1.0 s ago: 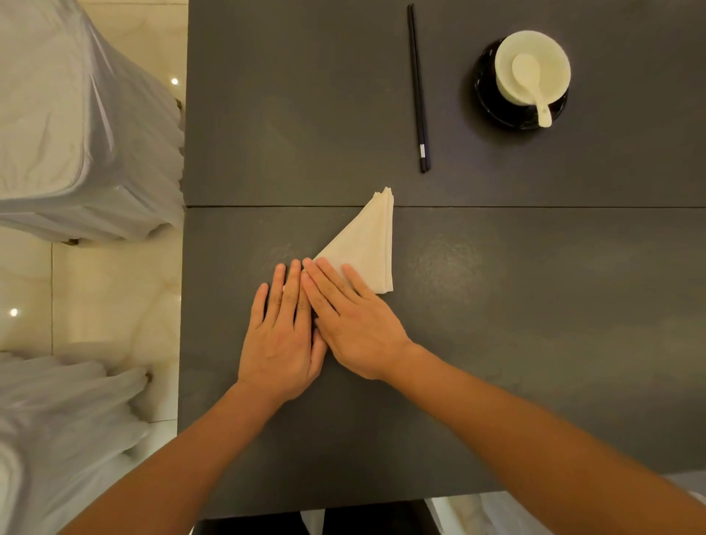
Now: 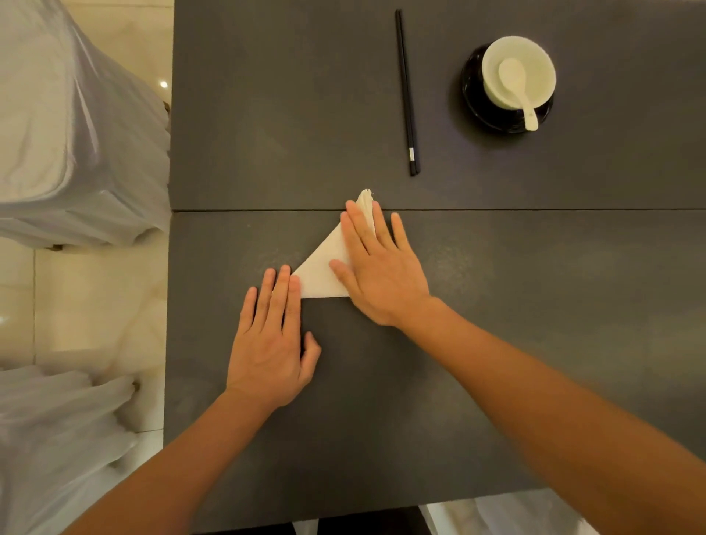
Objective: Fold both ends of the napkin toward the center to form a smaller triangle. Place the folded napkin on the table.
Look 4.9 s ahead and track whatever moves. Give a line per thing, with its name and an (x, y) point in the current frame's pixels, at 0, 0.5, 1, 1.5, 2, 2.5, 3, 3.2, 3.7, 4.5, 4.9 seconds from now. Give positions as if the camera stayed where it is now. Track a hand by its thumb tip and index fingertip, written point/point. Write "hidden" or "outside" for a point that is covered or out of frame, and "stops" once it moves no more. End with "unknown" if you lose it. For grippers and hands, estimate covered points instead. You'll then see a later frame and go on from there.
white cloth napkin: (341, 263) (341, 263) (341, 263) (341, 263) (341, 263) (341, 263) (356, 250) (341, 261) (369, 283) (276, 319) (219, 335)
left hand: (308, 330)/(292, 277) (315, 322)/(298, 270) (357, 306)/(372, 281) (383, 276)/(397, 238) (408, 255)/(398, 205) (418, 247)/(403, 198) (329, 253)/(319, 229) (322, 280)/(295, 261) (387, 316)/(381, 309) (240, 259)/(281, 267) (183, 209)/(233, 263)
right hand: (343, 250)/(356, 208) (381, 239)/(404, 195) (349, 345)/(371, 301) (346, 345)/(371, 299) (344, 345)/(370, 300) (343, 347)/(369, 300) (343, 347)/(371, 300) (345, 351)/(373, 300) (362, 366)/(399, 300) (287, 355)/(297, 324) (255, 389)/(262, 349)

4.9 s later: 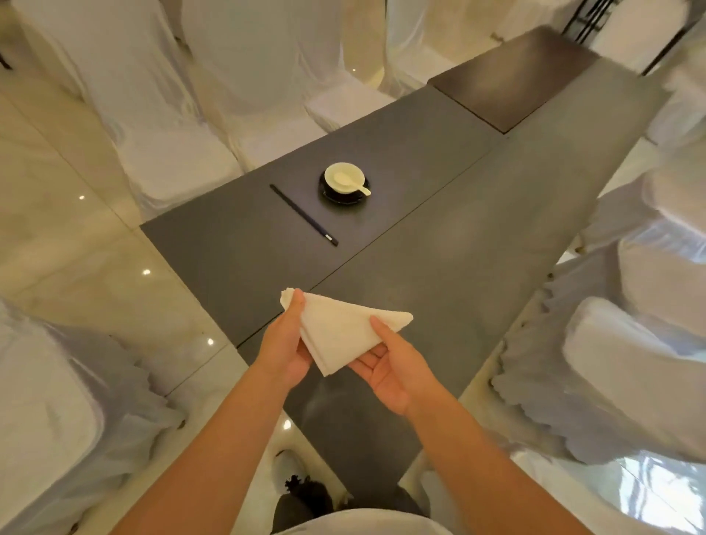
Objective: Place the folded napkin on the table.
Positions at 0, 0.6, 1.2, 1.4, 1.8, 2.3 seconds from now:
white cloth napkin: (339, 329) (321, 325) (247, 254) (252, 245) (274, 244) (277, 241)
left hand: (302, 292)/(322, 305) (290, 283)/(303, 291) (228, 211)/(235, 225) (239, 201)/(246, 219) (263, 204)/(264, 219) (264, 206)/(265, 214)
right hand: (368, 320)/(357, 319) (377, 330)/(370, 330) (278, 252)/(275, 257) (281, 247)/(278, 250) (305, 240)/(301, 247) (305, 241)/(301, 251)

